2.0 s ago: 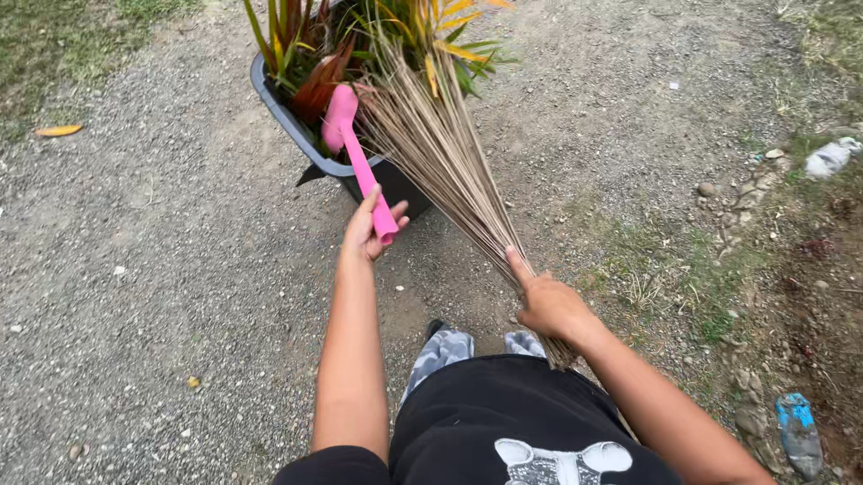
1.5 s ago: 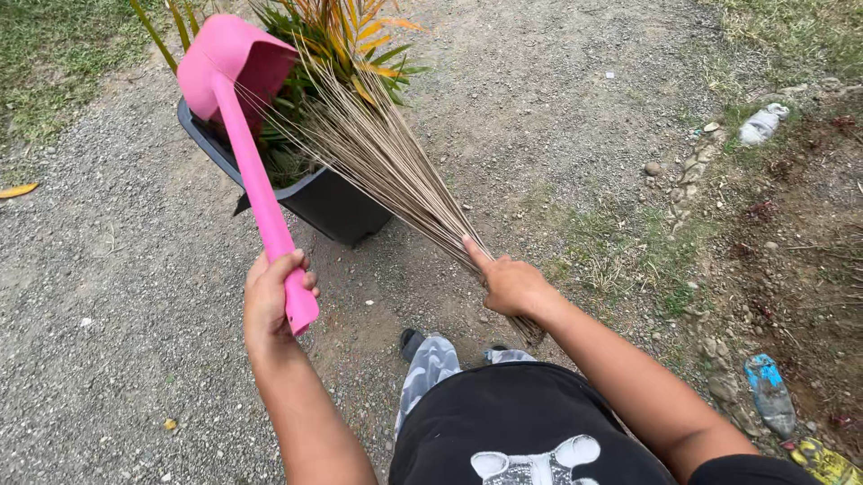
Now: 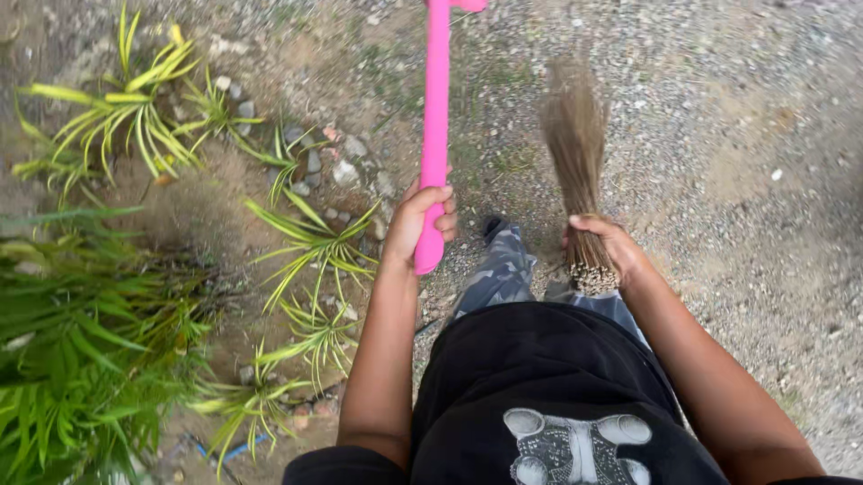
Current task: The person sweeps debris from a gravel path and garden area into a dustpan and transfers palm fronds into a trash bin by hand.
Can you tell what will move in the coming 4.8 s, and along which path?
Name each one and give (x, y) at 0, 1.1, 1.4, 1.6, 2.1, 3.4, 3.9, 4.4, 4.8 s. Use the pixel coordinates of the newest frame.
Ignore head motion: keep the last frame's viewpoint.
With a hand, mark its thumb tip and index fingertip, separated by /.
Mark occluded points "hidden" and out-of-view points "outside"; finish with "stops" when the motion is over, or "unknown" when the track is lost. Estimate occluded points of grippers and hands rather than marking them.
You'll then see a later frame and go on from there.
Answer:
pink long-handled dustpan: (437, 94) (307, 63) (327, 87) (329, 77) (260, 30) outside outside outside outside
brown stick broom: (580, 182) outside (473, 47) outside outside outside outside outside outside
left hand: (444, 191)/(450, 166) (341, 136)/(357, 133) (343, 136)/(357, 129) (342, 133)/(356, 125) (268, 93)/(287, 85) outside outside outside outside
right hand: (577, 216)/(574, 215) (443, 38)/(448, 14) (491, 35)/(512, 74) (506, 32)/(516, 19) outside outside outside outside outside

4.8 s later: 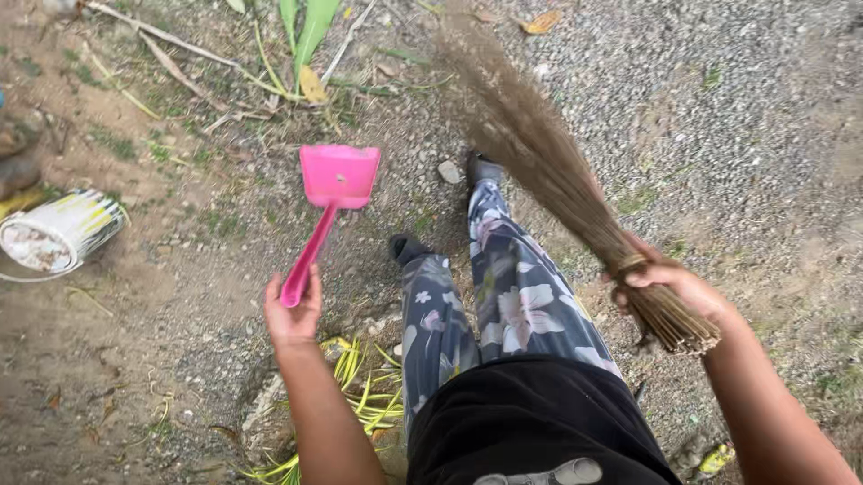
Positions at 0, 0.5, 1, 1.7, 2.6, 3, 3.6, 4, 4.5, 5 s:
pink long-handled dustpan: (333, 202) (338, 182) (341, 196) (436, 140) (410, 173) (328, 217) (200, 174) (173, 174) (195, 214) (182, 210)
brown stick broom: (566, 189) (536, 165) (521, 157) outside outside outside outside (257, 142) (346, 195) (300, 190)
bunch of green leaves and dry twigs: (290, 57) (290, 57) (290, 57) (290, 57) (290, 57) (290, 57) (290, 57) (141, 80) (156, 190) (142, 177)
left hand: (279, 273)/(303, 267) (299, 248)/(297, 238) (286, 274)/(286, 259) (384, 246)/(388, 235) (412, 288)/(408, 273) (335, 310)/(332, 293) (197, 266)/(200, 253) (169, 235)/(168, 232) (202, 233)/(201, 218) (186, 235)/(176, 212)
right hand: (625, 275)/(610, 227) (618, 237)/(594, 207) (535, 205)/(521, 203) outside (601, 62)/(589, 58) outside outside (300, 203)/(320, 164) (397, 281)/(419, 209) (354, 252)/(374, 206)

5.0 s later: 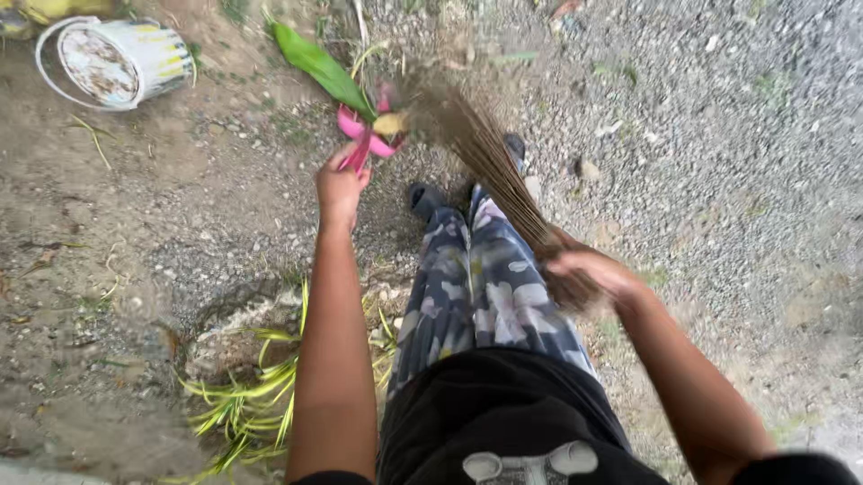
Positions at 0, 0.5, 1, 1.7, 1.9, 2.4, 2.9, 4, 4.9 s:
pink long-handled dustpan: (367, 137) (377, 128) (374, 127) (368, 129) (364, 134) (358, 143) (362, 146) (363, 161) (377, 175)
brown stick broom: (502, 182) (535, 141) (642, 140) (520, 81) (561, 113) (453, 162) (508, 137) (516, 168) (452, 205)
bunch of green leaves and dry twigs: (351, 88) (367, 75) (362, 66) (351, 65) (344, 67) (317, 86) (339, 89) (343, 107) (324, 120)
left hand: (357, 163)/(359, 137) (358, 163)/(367, 140) (357, 165)/(364, 145) (358, 170)/(365, 147) (359, 172)/(365, 149) (358, 174)/(361, 156) (367, 166)/(370, 152) (366, 170)/(370, 164) (407, 210)/(403, 210)
right hand: (551, 269)/(553, 227) (551, 216)/(553, 201) (624, 179)/(615, 181) (541, 154)/(553, 124) (648, 195)/(628, 138) (531, 245)/(525, 187) (563, 213)/(561, 162) (567, 240)/(558, 209) (515, 310)/(521, 238)

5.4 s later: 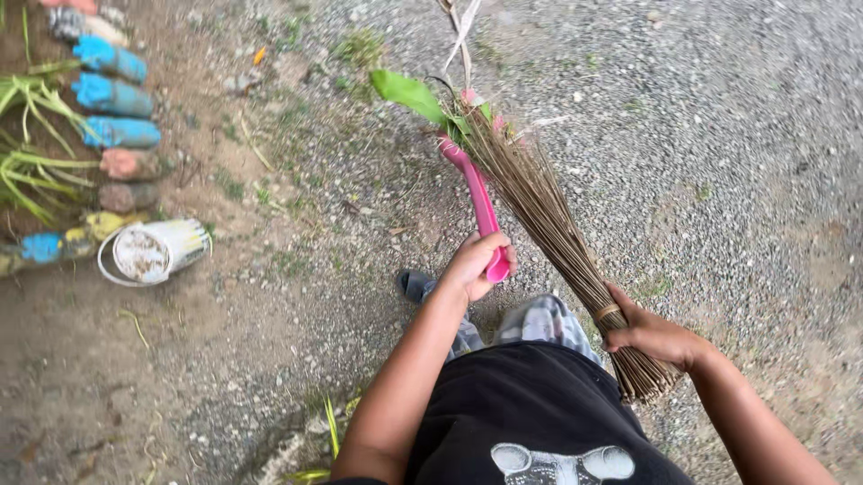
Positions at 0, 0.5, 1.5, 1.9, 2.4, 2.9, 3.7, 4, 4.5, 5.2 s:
pink long-handled dustpan: (475, 186) (784, 225) outside outside outside outside outside outside outside outside
brown stick broom: (550, 229) (803, 292) outside outside outside outside outside outside outside outside
bunch of green leaves and dry twigs: (442, 108) (727, 106) hidden hidden outside outside stops
left hand: (506, 236)/(504, 239) (780, 285)/(769, 281) outside outside outside outside outside outside outside outside
right hand: (608, 348)/(612, 283) (812, 422)/(827, 363) outside outside outside outside outside outside outside outside

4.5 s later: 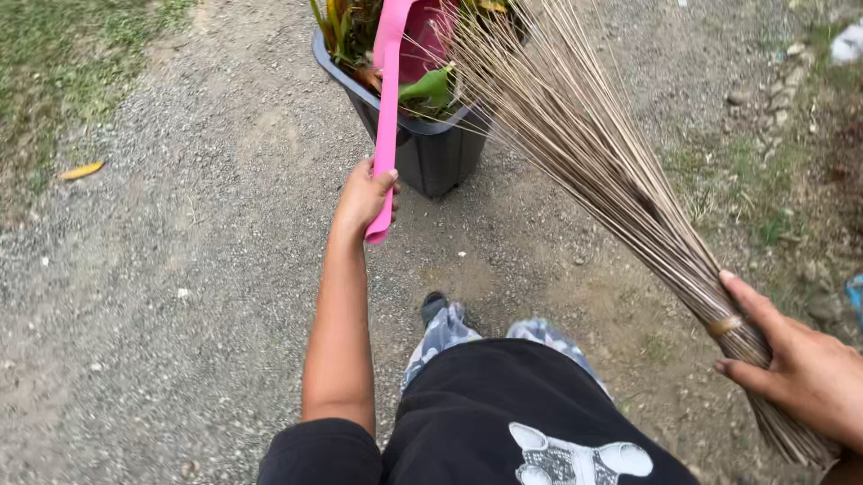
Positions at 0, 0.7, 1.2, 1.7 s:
pink long-handled dustpan: (394, 78) (331, 373) outside outside
brown stick broom: (620, 195) (577, 312) outside outside
left hand: (393, 177)/(388, 167) (415, 460)/(367, 426) outside outside
right hand: (719, 368)/(729, 275) (637, 416)/(624, 367) outside outside

